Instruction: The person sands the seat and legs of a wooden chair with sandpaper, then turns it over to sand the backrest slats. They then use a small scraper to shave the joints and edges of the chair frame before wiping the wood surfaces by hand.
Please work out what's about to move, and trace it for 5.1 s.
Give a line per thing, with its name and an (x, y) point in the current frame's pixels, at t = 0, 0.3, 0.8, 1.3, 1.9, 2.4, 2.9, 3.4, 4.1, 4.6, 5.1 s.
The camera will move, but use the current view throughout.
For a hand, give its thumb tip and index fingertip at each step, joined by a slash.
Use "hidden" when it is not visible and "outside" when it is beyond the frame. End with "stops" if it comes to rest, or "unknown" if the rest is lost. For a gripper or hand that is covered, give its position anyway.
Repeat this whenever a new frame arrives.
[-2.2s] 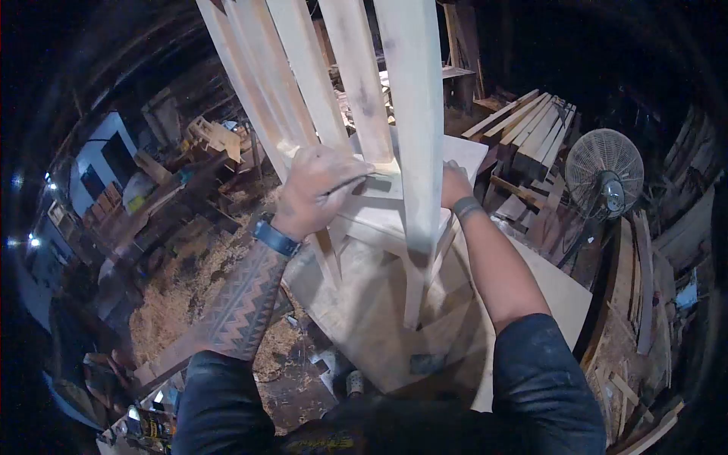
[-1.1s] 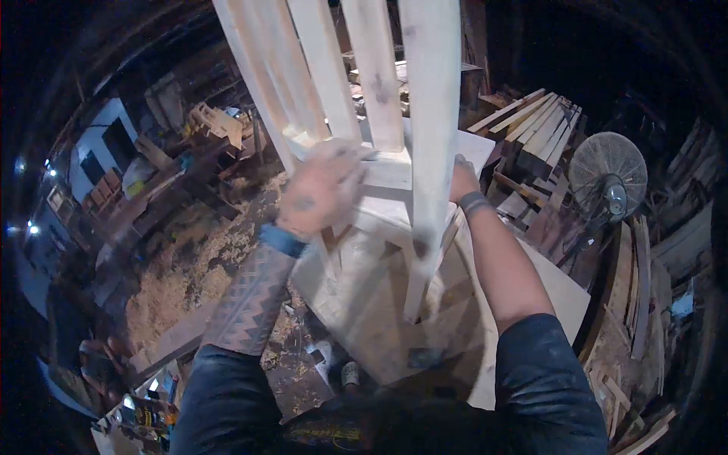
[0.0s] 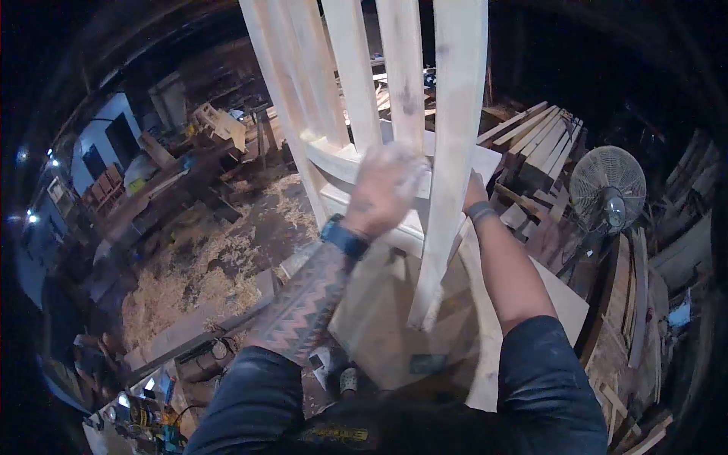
wooden slat-back chair: (369, 168) (367, 165) (371, 166) (374, 170) (386, 178) (396, 182) (401, 179) (400, 184) (396, 186) (381, 182) (381, 181)
small folded piece of sandpaper: (419, 164) (379, 167) (413, 170) (394, 172) (350, 164) hidden hidden hidden (350, 161) (341, 152) (339, 151)
left hand: (411, 172)/(414, 165) (385, 164)/(387, 156) (395, 178)/(403, 168) (388, 179)/(399, 166) (358, 188)/(360, 172) (357, 200)/(366, 165) (362, 197)/(382, 173) (334, 203)/(346, 169) (339, 173)/(351, 163) (329, 159)/(341, 150) (337, 160)/(347, 152)
right hand: (443, 192)/(446, 175) (446, 190)/(448, 176) (443, 192)/(446, 176) (444, 188)/(445, 173) (453, 188)/(458, 175) (452, 186)/(458, 175) (454, 188)/(461, 177) (455, 187)/(461, 177) (454, 186)/(460, 177) (458, 189)/(463, 180) (461, 186)/(465, 177)

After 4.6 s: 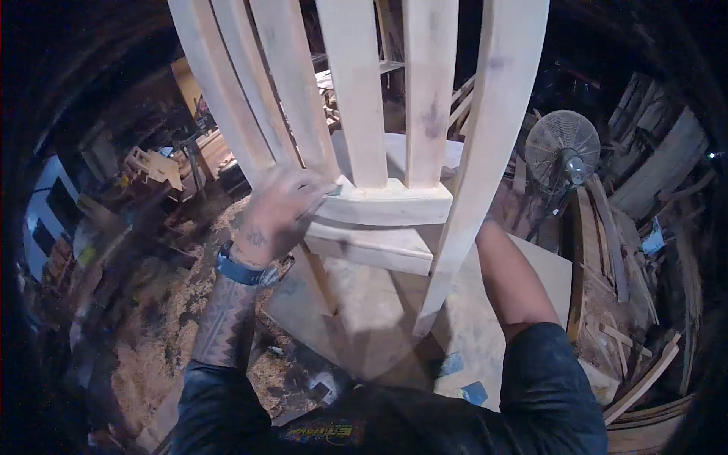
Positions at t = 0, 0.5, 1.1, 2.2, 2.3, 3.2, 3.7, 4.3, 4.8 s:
wooden slat-back chair: (358, 202) (357, 200) (366, 200) (369, 197) (371, 195) (371, 195) (375, 197) (370, 195) (368, 194)
small folded piece of sandpaper: (333, 190) (334, 190) (343, 207) (351, 204) (350, 204) (338, 204) hidden hidden (353, 189)
left hand: (320, 201)/(333, 187) (333, 201)/(344, 190) (321, 211)/(331, 196) (351, 222)/(359, 208) (349, 221)/(357, 209) (350, 222)/(355, 213) (356, 219)/(360, 208) (362, 221)/(373, 205) (382, 225)/(386, 210)

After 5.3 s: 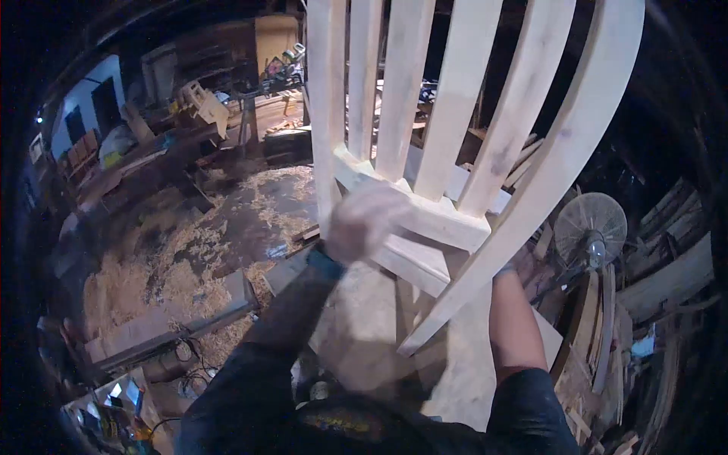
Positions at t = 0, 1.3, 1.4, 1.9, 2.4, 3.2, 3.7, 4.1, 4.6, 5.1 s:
wooden slat-back chair: (407, 207) (349, 167) (349, 167) (347, 165) (350, 163) (348, 164) (349, 165) (355, 165) stops
small folded piece of sandpaper: (362, 182) (345, 164) (351, 168) (359, 156) (341, 149) stops
left hand: (398, 216)/(407, 208) (298, 145)/(301, 134) (301, 92)/(309, 85) (318, 82)/(344, 82) (320, 82)/(344, 85) (318, 87)/(339, 86) (322, 92)/(339, 84) (330, 95)/(339, 85) (323, 96)/(341, 84) (320, 86)/(343, 83)
right hand: (484, 219)/(483, 214) (348, 190)/(341, 164) (354, 184)/(350, 165) (352, 174)/(351, 157) (340, 172)/(337, 154) (345, 175)/(339, 160) (344, 170)/(338, 154) (348, 177)/(340, 155) (340, 175)/(336, 151) (342, 169)/(347, 147)

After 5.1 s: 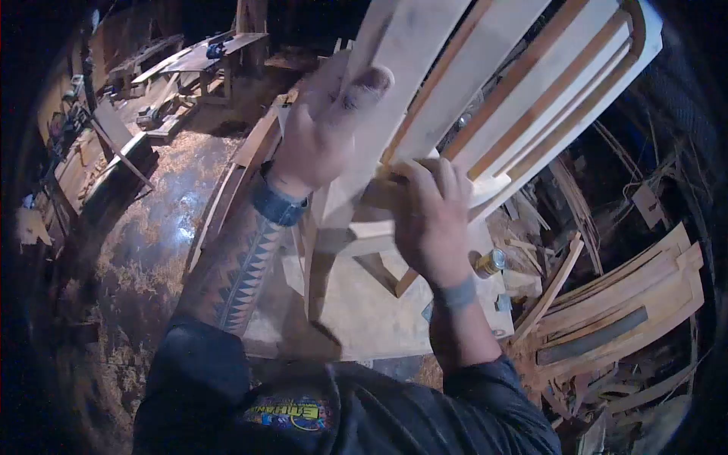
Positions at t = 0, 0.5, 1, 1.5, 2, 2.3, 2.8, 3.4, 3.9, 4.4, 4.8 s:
wooden slat-back chair: (425, 180) (424, 183) (439, 188) (442, 191) (455, 194) (456, 195) (458, 196) (449, 196) (436, 192) (446, 201) (458, 176)
small folded piece of sandpaper: (389, 171) (396, 173) (382, 166) (447, 182) (411, 181) (466, 186) (425, 185) (472, 225) hidden hidden hidden
left hand: (378, 77)/(381, 63) (381, 78)/(385, 68) (376, 75)/(388, 69) (344, 64)/(368, 73) (350, 65)/(378, 76) (352, 63)/(379, 74) (353, 66)/(384, 78) (349, 135)/(360, 111) (344, 208)/(340, 187) (435, 266)/(416, 227) (479, 275)/(451, 230)
right hand: (402, 195)/(398, 164) (397, 207)/(398, 171) (400, 216)/(399, 168) (442, 227)/(447, 178) (410, 223)/(420, 176) (458, 220)/(468, 187) (432, 212)/(433, 186) (488, 236)/(487, 220) (515, 192)/(512, 193) (485, 146)/(480, 143) (466, 119)/(462, 117)

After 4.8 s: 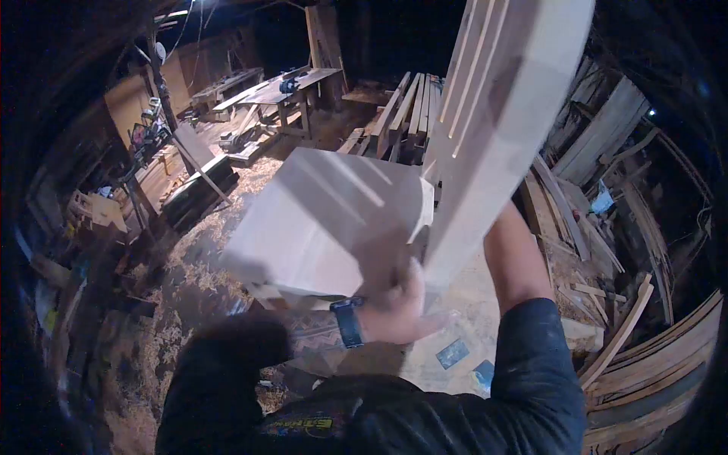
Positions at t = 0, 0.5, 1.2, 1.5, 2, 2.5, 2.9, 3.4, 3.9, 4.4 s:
wooden slat-back chair: (430, 199) (443, 178) (434, 164) (441, 163) (448, 166) (440, 163) (440, 162) (447, 164) (436, 154) (440, 159)
small folded piece of sandpaper: hidden (498, 318) (464, 207) (484, 214) (485, 218) (480, 214) (478, 213) (415, 160) (478, 186) (430, 135)
left hand: (441, 316)/(411, 259) (396, 321)/(433, 279) (439, 213)/(468, 204) (446, 225)/(488, 211) (445, 225)/(478, 211) (440, 242)/(480, 216) (448, 219)/(477, 214) (402, 171)/(428, 164) (459, 192)/(481, 186) (421, 158)/(438, 148)
right hand: (472, 138)/(472, 137) (500, 317)/(508, 297) (471, 279)/(501, 260) (461, 282)/(490, 261) stops

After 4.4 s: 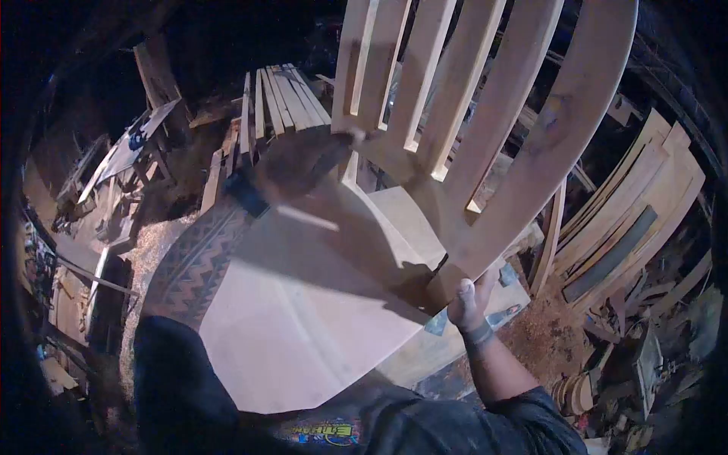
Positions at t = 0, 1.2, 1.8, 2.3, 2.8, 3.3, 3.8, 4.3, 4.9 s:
wooden slat-back chair: (407, 171) (417, 183) (418, 177) (412, 170) (413, 168) (419, 169) (418, 172) (420, 170) (398, 161)
small folded piece of sandpaper: (357, 138) (410, 142) (403, 143) (340, 115) (376, 122) hidden hidden hidden (204, 213)
left hand: (357, 170)/(370, 149) (388, 157)/(410, 142) (382, 150)/(403, 140) (320, 128)/(324, 122) (360, 128)/(370, 119) (358, 129)/(366, 123) (353, 132)/(367, 120) (313, 128)/(306, 128) (197, 221)/(202, 215)
right hand: (465, 282)/(467, 245) (466, 281)/(464, 241) (463, 279)/(467, 239) (463, 280)/(464, 238) (461, 285)/(466, 239) (461, 283)/(463, 244) (458, 285)/(463, 241) (458, 285)/(465, 238) (440, 260)/(457, 227)

